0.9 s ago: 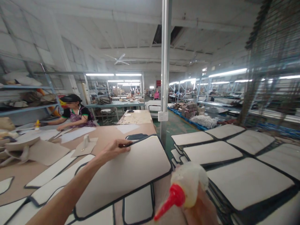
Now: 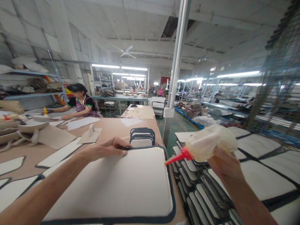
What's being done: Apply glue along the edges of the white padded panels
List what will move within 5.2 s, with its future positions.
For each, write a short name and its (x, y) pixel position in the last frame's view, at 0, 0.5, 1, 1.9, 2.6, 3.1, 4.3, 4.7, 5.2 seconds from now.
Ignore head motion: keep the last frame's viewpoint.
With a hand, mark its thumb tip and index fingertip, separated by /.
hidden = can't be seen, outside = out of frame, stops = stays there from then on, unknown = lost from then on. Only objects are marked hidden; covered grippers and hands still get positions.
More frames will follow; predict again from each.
glue bottle with red nozzle: (209, 144) (213, 153) (215, 159) (215, 162) (211, 163) (204, 165) (201, 167) (201, 160) (206, 149)
white padded panel with dark trim: (115, 184) (113, 185) (113, 186) (121, 184) (129, 184) (131, 185) (134, 178) stops
left hand: (127, 157)/(134, 152) (125, 154)/(133, 153) (123, 154)/(132, 152) (126, 158)/(132, 153) (132, 160)/(136, 157) (133, 158)/(135, 153) (135, 146)/(136, 143) stops
right hand: (213, 145)/(212, 130) (217, 153)/(210, 134) (220, 159)/(214, 137) (216, 165)/(231, 149) (211, 163)/(220, 151) (205, 164)/(211, 153) (199, 172)/(205, 152) (202, 162)/(203, 146) (210, 151)/(210, 134)

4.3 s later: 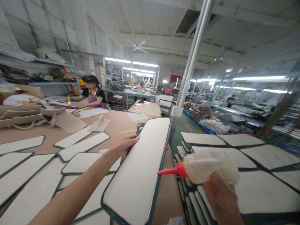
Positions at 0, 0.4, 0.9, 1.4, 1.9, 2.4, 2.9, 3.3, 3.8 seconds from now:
glue bottle with red nozzle: (209, 167) (209, 160) (217, 150) (239, 149) (241, 155) (219, 156) (210, 167) (211, 171) (203, 182)
white padded panel with dark trim: (140, 167) (140, 167) (141, 168) (144, 174) (138, 182) (127, 171) (128, 170) (130, 171) (131, 171)
left hand: (143, 139)/(144, 137) (144, 137)/(145, 135) (144, 139)/(145, 137) (143, 148)/(143, 145) (136, 163)/(138, 155) (124, 154)/(130, 149) (130, 147)/(135, 143) (135, 144)/(139, 140) (136, 140)/(139, 137)
right hand: (207, 171)/(214, 153) (211, 162)/(213, 147) (221, 152)/(222, 136) (246, 152)/(250, 139) (246, 159)/(251, 146) (221, 160)/(232, 144) (211, 170)/(218, 151) (214, 175)/(220, 155) (206, 186)/(212, 164)

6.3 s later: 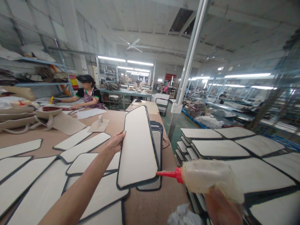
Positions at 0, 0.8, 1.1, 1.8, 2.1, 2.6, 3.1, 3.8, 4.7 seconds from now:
glue bottle with red nozzle: (209, 178) (207, 179) (185, 183) (213, 143) (214, 148) (219, 138) (210, 148) (193, 147) (204, 140)
white padded panel with dark trim: (137, 148) (141, 146) (145, 149) (161, 167) (160, 163) (155, 161) (154, 161) (154, 162) (152, 159)
left hand: (130, 131)/(130, 130) (127, 137)/(128, 135) unknown
right hand: (211, 180)/(216, 162) (208, 184)/(218, 171) (196, 186)/(205, 170) (216, 146)/(225, 136) (216, 152)/(223, 140) (221, 140)/(231, 135) (209, 151)/(219, 142) (195, 149)/(200, 142) (205, 146)/(213, 137)

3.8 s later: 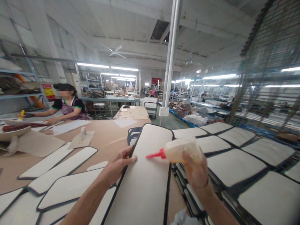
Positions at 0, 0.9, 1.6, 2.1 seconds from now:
glue bottle with red nozzle: (181, 151) (190, 143) (181, 195) hidden
white padded panel with dark trim: (144, 174) (141, 172) (149, 168) outside
left hand: (139, 158)/(143, 146) (135, 157)/(139, 144) (143, 158)/(143, 145) outside/(252, 211)
right hand: (182, 153)/(186, 144) (191, 149)/(198, 138) (194, 194)/(193, 167) unknown

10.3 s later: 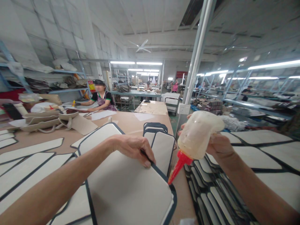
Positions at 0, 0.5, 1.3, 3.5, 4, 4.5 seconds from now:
glue bottle with red nozzle: (197, 136) (195, 135) (199, 131) (202, 147) (201, 143) (194, 141)
white padded panel with dark trim: (127, 184) (124, 182) (117, 171) (115, 165) (130, 161) (137, 159)
left hand: (150, 168)/(155, 169) (148, 163)/(153, 168) (140, 144)/(133, 149) (130, 136)/(130, 140) (133, 135)/(132, 137) (133, 138)/(131, 142)
right hand: (208, 138)/(191, 116) (206, 135)/(192, 118) (200, 132)/(203, 118) (200, 149)/(204, 133) (200, 144)/(210, 130) (194, 140)/(201, 129)

